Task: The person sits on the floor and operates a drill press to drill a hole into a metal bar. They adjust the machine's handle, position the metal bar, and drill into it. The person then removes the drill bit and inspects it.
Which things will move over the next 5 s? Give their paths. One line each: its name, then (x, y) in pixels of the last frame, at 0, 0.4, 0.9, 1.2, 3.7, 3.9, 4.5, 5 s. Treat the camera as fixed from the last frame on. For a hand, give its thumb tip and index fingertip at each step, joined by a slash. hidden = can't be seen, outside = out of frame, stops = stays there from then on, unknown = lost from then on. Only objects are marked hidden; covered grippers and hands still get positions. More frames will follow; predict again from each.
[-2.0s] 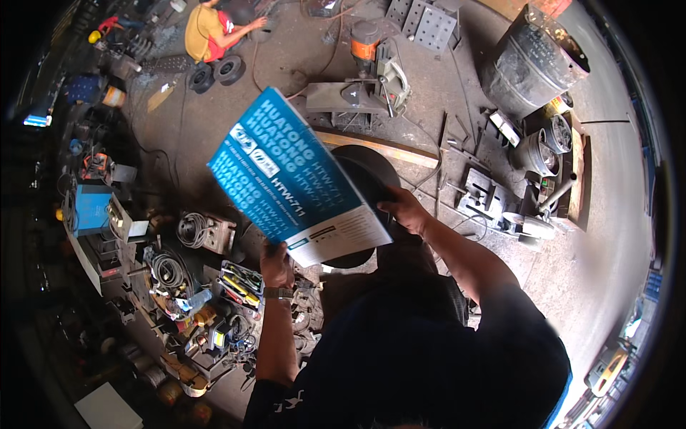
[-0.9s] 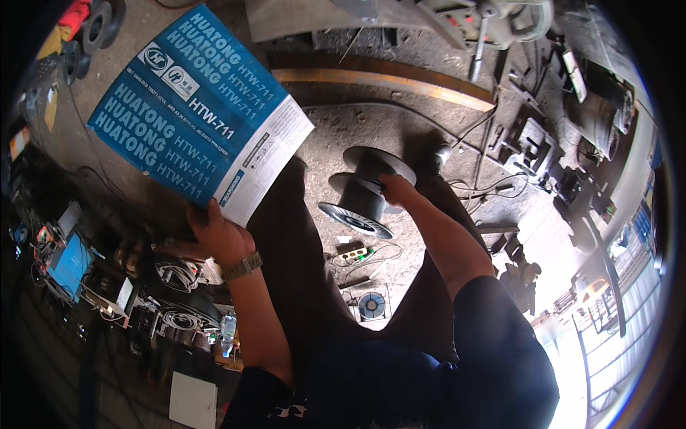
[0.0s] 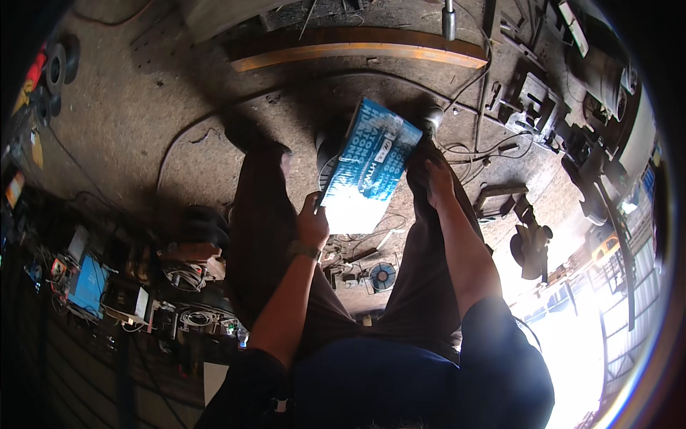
blue and white Huatong cardboard box: (368, 166) (376, 179) stops
left hand: (321, 205)/(317, 195) (357, 244)/(345, 218) (317, 150)/(320, 123) (273, 83)/(274, 60) outside (301, 403)/(301, 417) (419, 143)/(427, 118) (425, 128)/(437, 100)
right hand: (425, 161)/(425, 152) (387, 246)/(388, 230) (400, 136)/(399, 124) (368, 120)/(367, 113) (402, 402)/(400, 409) (447, 359)/(453, 361) (463, 180)/(469, 164) (469, 173)/(476, 156)

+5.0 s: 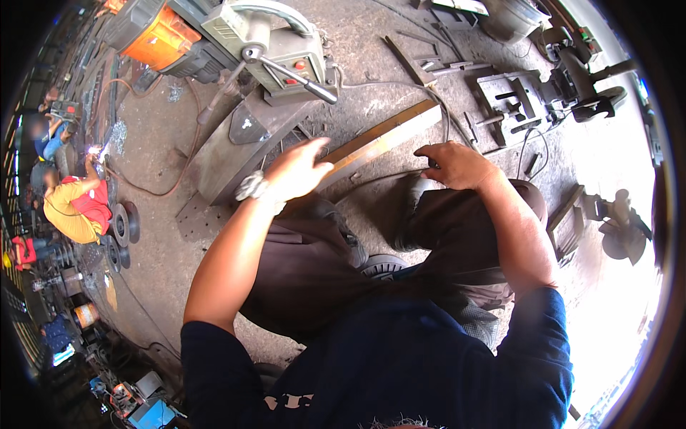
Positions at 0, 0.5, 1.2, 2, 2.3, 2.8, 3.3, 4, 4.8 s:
left hand: (329, 167)/(324, 138) (374, 87)/(341, 77) (360, 74)/(342, 75) (355, 184)/(348, 154) (404, 166)/(397, 157) (450, 170)/(439, 154) (170, 136)/(165, 144) (183, 120)/(197, 120) (157, 106)/(160, 112)
right hand: (425, 175)/(419, 153) (448, 173)/(444, 151) (449, 169)/(446, 149) (457, 212)/(454, 185) (456, 213)/(455, 186) (469, 218)/(471, 195) (468, 209)/(468, 188) (469, 201)/(469, 181) (469, 200)/(468, 180)

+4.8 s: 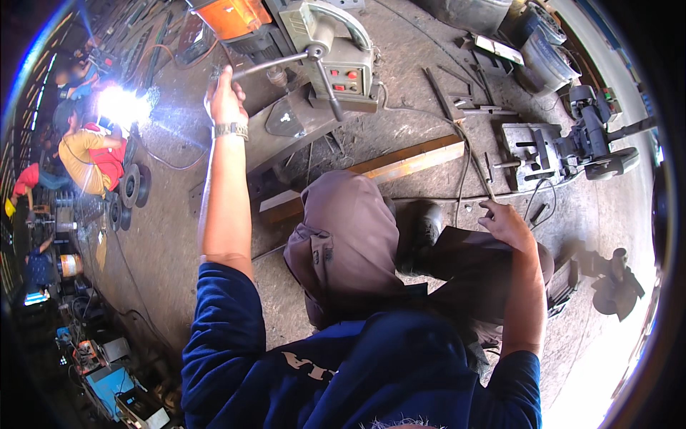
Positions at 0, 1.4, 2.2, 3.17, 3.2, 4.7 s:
three-spoke drill press feed handle: (315, 50) (332, 45) (325, 45) (324, 53) stops
left hand: (228, 67)/(228, 74) (266, 98)/(263, 99) (284, 100)/(276, 95) (286, 96)/(278, 91) (285, 95)/(278, 90) (266, 93)/(258, 90)
right hand: (481, 220)/(482, 205) (344, 89)/(357, 90) (346, 86)/(358, 85) (332, 93)/(344, 95) stops

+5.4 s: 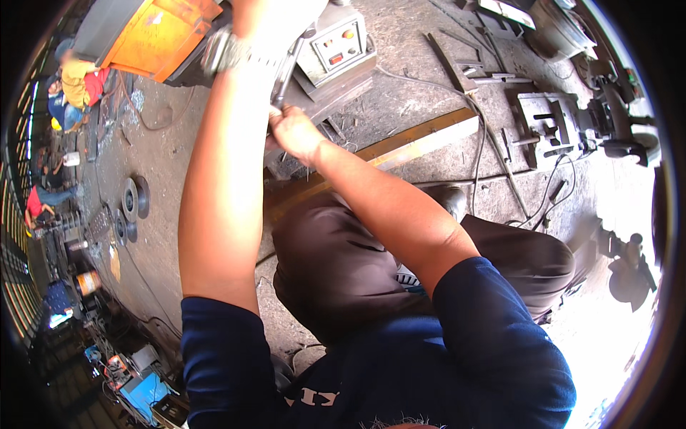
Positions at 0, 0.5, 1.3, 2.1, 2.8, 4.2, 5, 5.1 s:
three-spoke drill press feed handle: (292, 56) (326, 31) (363, 35) (385, 62) (388, 60) (344, 49) (379, 36) (376, 35)
gray power cord with plug: (480, 150) (480, 150) (480, 150) (480, 150) (536, 271) (519, 299) (528, 263) (525, 257)
right hand: (261, 108)/(263, 119) (494, 169)/(497, 150) (481, 319)/(482, 317) (468, 333)/(470, 334) (500, 284)/(501, 276) (474, 413)/(475, 408) (522, 280)/(521, 279) (522, 275)/(524, 272)

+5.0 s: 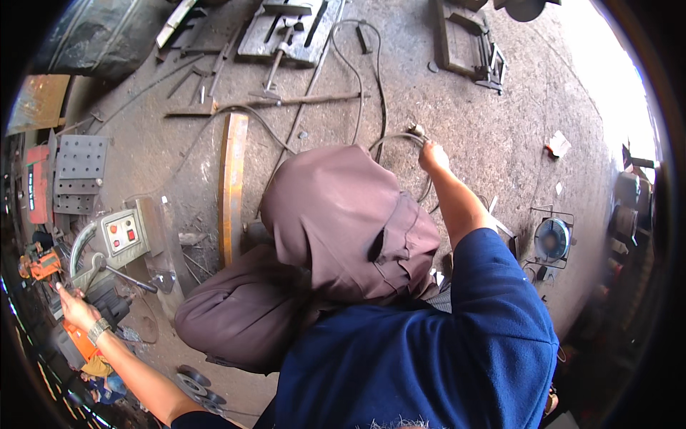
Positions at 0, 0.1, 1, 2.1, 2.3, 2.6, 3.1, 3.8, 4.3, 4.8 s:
three-spoke drill press feed handle: (99, 262) (100, 258) (109, 258) (116, 275) (113, 270) (113, 273) (121, 276) (110, 281) (103, 284) (96, 299)
gray power cord with plug: (402, 136) (397, 133) (490, 258) (450, 288) (450, 292) (447, 288) (449, 287) (303, 294) (131, 270) (131, 270)
left hand: (58, 285)/(63, 280) (59, 285)/(66, 281) (64, 281)/(79, 287) (67, 289)/(75, 282) (68, 287)/(78, 288) (67, 289)/(77, 292) (72, 296)/(89, 304) (72, 288)/(60, 289) (64, 302)/(76, 297) (68, 314)/(79, 306)
right hand: (426, 149)/(427, 147) (426, 141)/(428, 134) (494, 229)/(494, 230) (471, 271)/(473, 274) (474, 275)/(474, 278) (470, 273)/(471, 276) (471, 269)/(472, 271) (464, 260)/(464, 264) (459, 263)/(464, 262) (291, 126)/(303, 122)

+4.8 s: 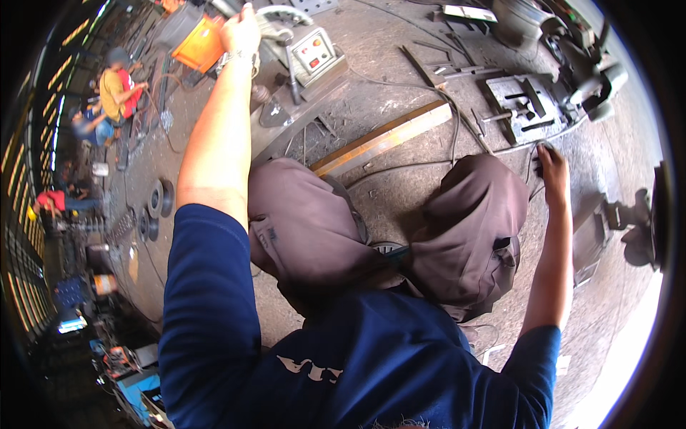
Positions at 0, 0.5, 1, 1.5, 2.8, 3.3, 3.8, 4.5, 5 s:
three-spoke drill press feed handle: (285, 36) (259, 46) (263, 32) (271, 29) (269, 36) (272, 38) (266, 40) (234, 46) (238, 57)
left hand: (255, 3)/(264, 18) (237, 12)/(254, 22) (241, 9)/(253, 21) (240, 12)/(246, 24) (243, 10)/(251, 20) (245, 10)/(254, 21) (237, 8)/(245, 18) (193, 21)/(220, 10) (196, 33)/(217, 26)
right hand: (541, 151)/(538, 157) (348, 83)/(353, 72) (335, 71)/(339, 70) (306, 66)/(308, 58) (292, 55)/(294, 48) (286, 87)/(296, 88) (268, 98)/(275, 98) (223, 35)/(210, 25) (221, 48)/(209, 38)

